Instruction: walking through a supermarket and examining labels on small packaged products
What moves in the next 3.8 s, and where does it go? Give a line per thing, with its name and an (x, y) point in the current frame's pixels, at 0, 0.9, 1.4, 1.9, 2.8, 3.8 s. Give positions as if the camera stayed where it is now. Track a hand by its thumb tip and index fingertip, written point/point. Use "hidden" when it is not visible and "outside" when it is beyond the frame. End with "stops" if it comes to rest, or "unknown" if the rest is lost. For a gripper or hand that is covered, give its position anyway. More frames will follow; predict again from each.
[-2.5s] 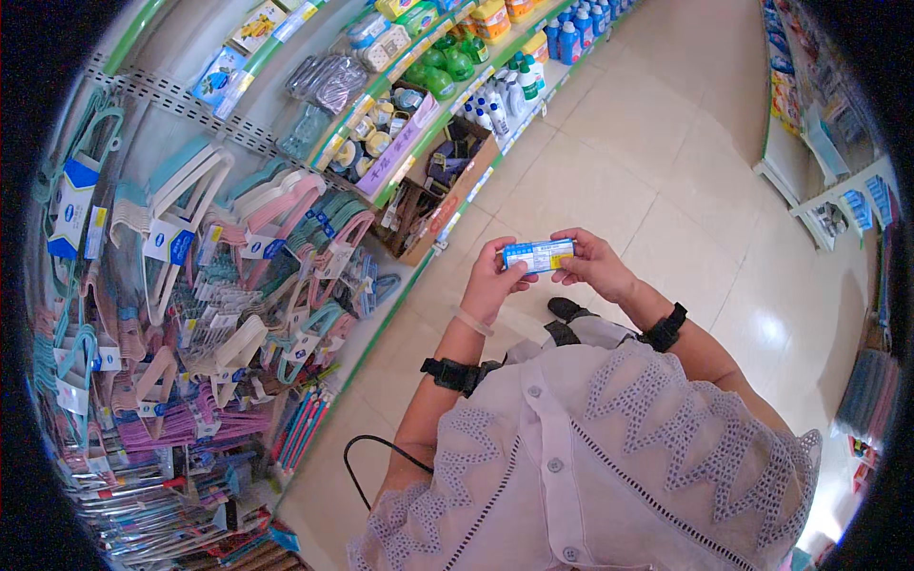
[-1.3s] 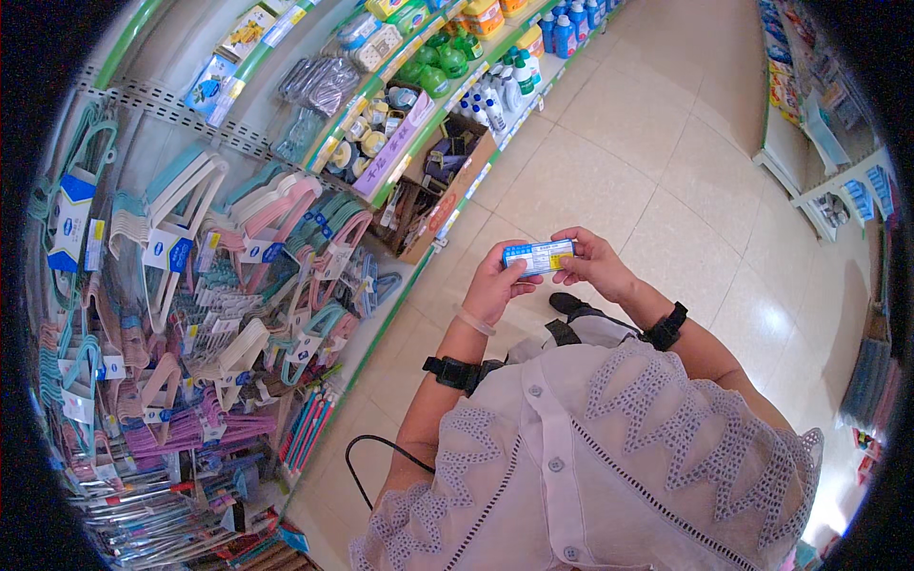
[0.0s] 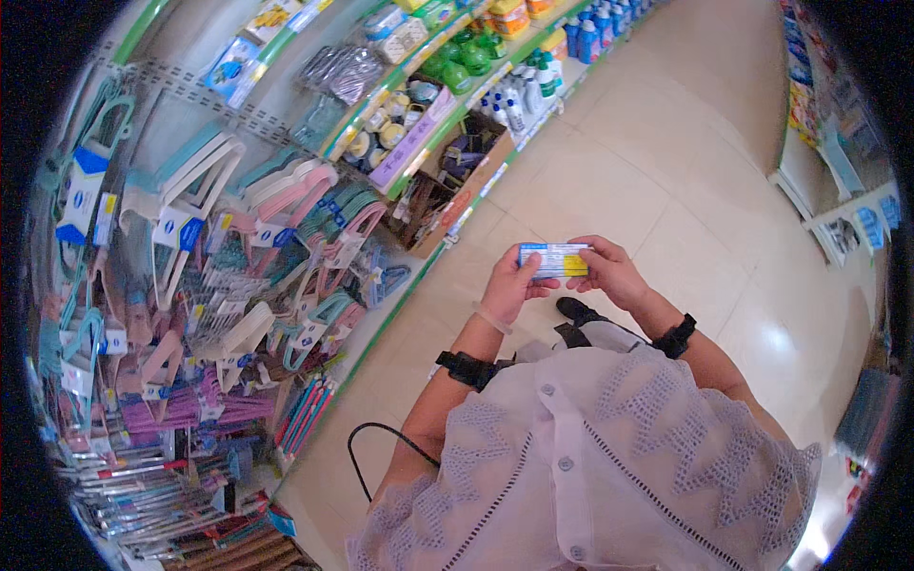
stack of blue and yellow price labels: (554, 260) (554, 268) (532, 267) (497, 275) (459, 374) (333, 512)
single blue and yellow price label: hidden (572, 234) (543, 240) (497, 252) (436, 341) hidden
left hand: (535, 254)/(540, 253) (545, 272)/(541, 255) (524, 272)/(520, 256) (489, 283)/(483, 268) (455, 386)/(450, 376) (331, 518)/(329, 516)
right hand: (583, 249)/(570, 244) (598, 237)/(595, 243) (566, 236)/(569, 244) (515, 240)/(523, 243) (437, 323)/(434, 319) (321, 503)/(328, 502)

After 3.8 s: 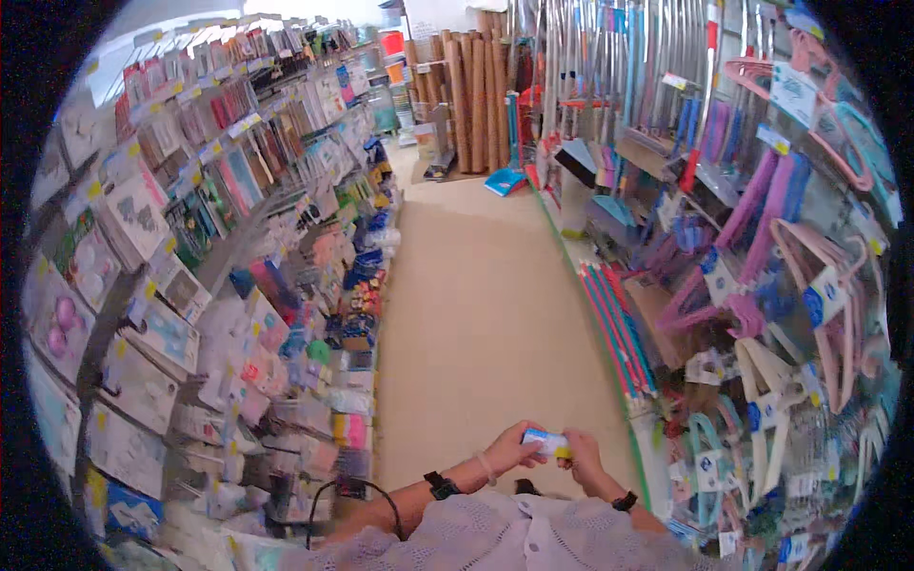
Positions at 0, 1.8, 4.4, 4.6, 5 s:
stack of blue and yellow price labels: (546, 444) (411, 173) (464, 120) stops
left hand: (542, 443)/(544, 432) (409, 170)/(413, 174) (465, 110)/(468, 115) (464, 114)/(467, 117) (460, 120)/(464, 124)
right hand: (567, 432)/(562, 442) (511, 212)/(513, 211) (470, 124)/(472, 125) (467, 119)/(469, 121) (464, 113)/(467, 117)

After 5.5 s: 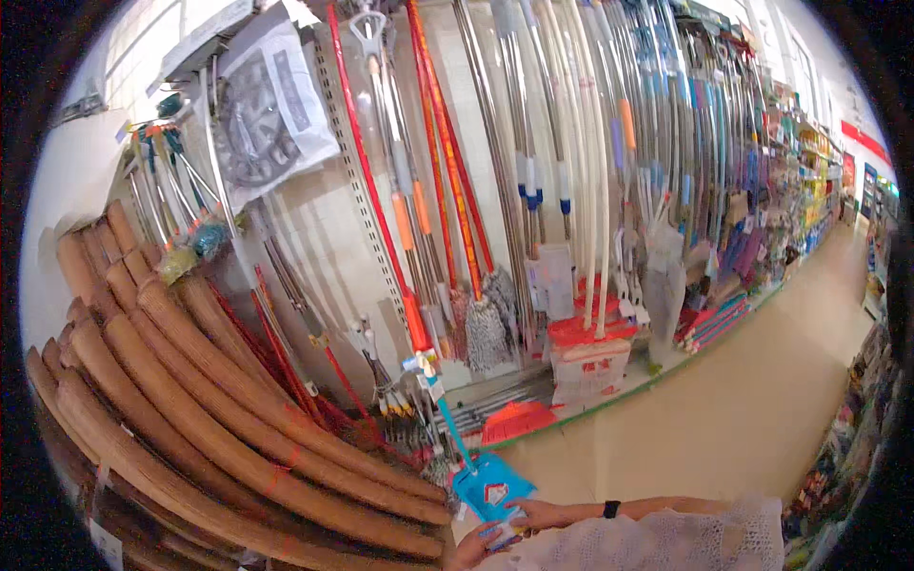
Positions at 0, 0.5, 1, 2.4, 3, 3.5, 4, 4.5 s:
stack of blue and yellow price labels: (503, 534) (504, 534) (509, 533) (513, 526) (514, 527) (509, 525) (508, 512) (513, 519)
single blue and yellow price label: hidden hidden hidden (520, 513) (518, 513) (531, 487) (514, 498) (522, 499)
left hand: (501, 531)/(502, 524) (497, 531)/(500, 526) (503, 530)/(505, 522) (502, 528)/(506, 521) (503, 528)/(508, 522) (500, 525)/(504, 517) (506, 513)/(504, 505) (508, 520)/(506, 512)
right hand: (511, 524)/(508, 510) (516, 520)/(514, 512) (524, 514)/(523, 508) (528, 509)/(530, 506) (530, 505)/(532, 505) (543, 483)/(545, 483) (528, 494)/(532, 487) (535, 493)/(539, 488)

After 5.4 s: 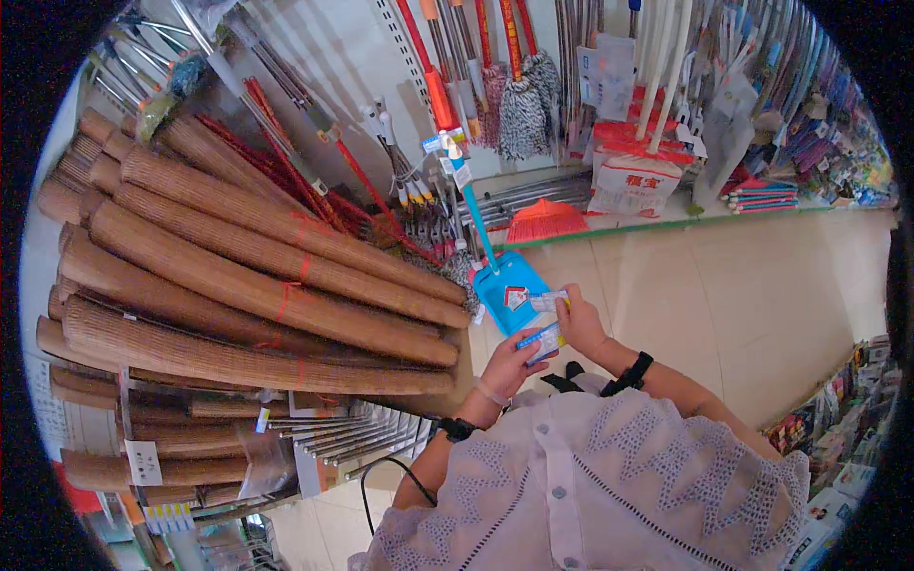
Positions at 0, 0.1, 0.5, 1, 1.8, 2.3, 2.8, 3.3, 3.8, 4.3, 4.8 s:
stack of blue and yellow price labels: (541, 343) (546, 344) (590, 331) (672, 281) (699, 271) (692, 264) (689, 269) (690, 275) (688, 284) (690, 291) (689, 292)
single blue and yellow price label: (550, 301) (556, 302) (599, 297) (712, 263) (710, 290) (702, 278) (701, 286) (702, 294) (700, 302) stops
left hand: (538, 341)/(543, 331) (543, 343)/(548, 333) (589, 327)/(593, 319) (671, 275)/(672, 274) (703, 265)/(704, 268) (694, 256)/(697, 258) (691, 263)/(695, 266) (694, 269)/(698, 273) (692, 280)/(694, 281) (693, 285)/(695, 288) (691, 286)/(694, 289)
right hand: (559, 301)/(565, 293) (564, 303)/(571, 295) (607, 297)/(614, 289) (721, 274)/(717, 276) (722, 298)/(719, 301) (718, 290)/(714, 292) (713, 302)/(713, 304) (713, 310)/(714, 312) (711, 317)/(712, 319) (711, 324)/(712, 325) (710, 325)/(710, 327)

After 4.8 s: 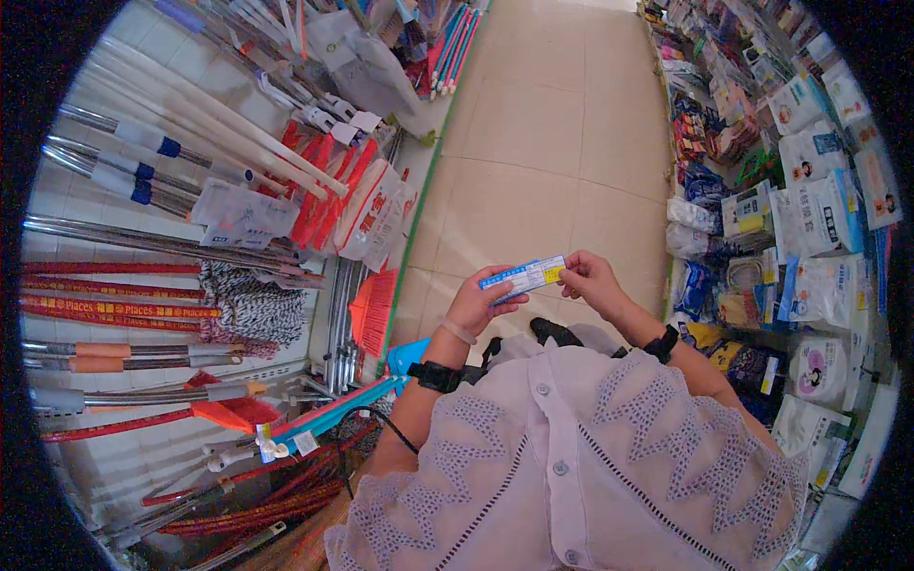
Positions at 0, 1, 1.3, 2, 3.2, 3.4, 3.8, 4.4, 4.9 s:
stack of blue and yellow price labels: (514, 284) (519, 272) (519, 271) (516, 269) (570, 213) (604, 201) (647, 183) (646, 189) (644, 198)
left hand: (509, 283)/(513, 270) (511, 277)/(513, 262) (508, 276)/(511, 261) (506, 275)/(508, 260) (563, 215)/(564, 204) (599, 199)/(600, 192) (642, 176)/(644, 175) (638, 180)/(646, 182) (638, 189)/(646, 191)
right hand: (562, 272)/(564, 270) (775, 554)/outside (757, 548)/outside (827, 496)/(789, 538) unknown

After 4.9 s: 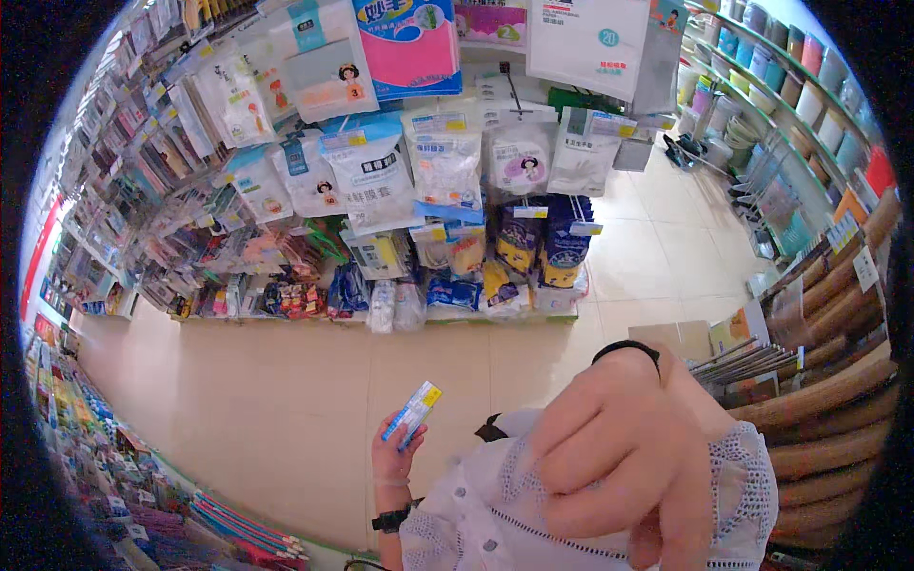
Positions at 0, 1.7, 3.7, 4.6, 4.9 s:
stack of blue and yellow price labels: (411, 415) (437, 407) (418, 403) (467, 326) (464, 329)
left hand: (405, 424)/(402, 412) (427, 418)/(427, 403) (407, 419)/(406, 403) (467, 335)/(455, 329) (465, 341)/(456, 330)
right hand: outside (812, 486)/(762, 519) (527, 365)/(517, 360) (639, 107)/(652, 83) (678, 111)/(681, 104)

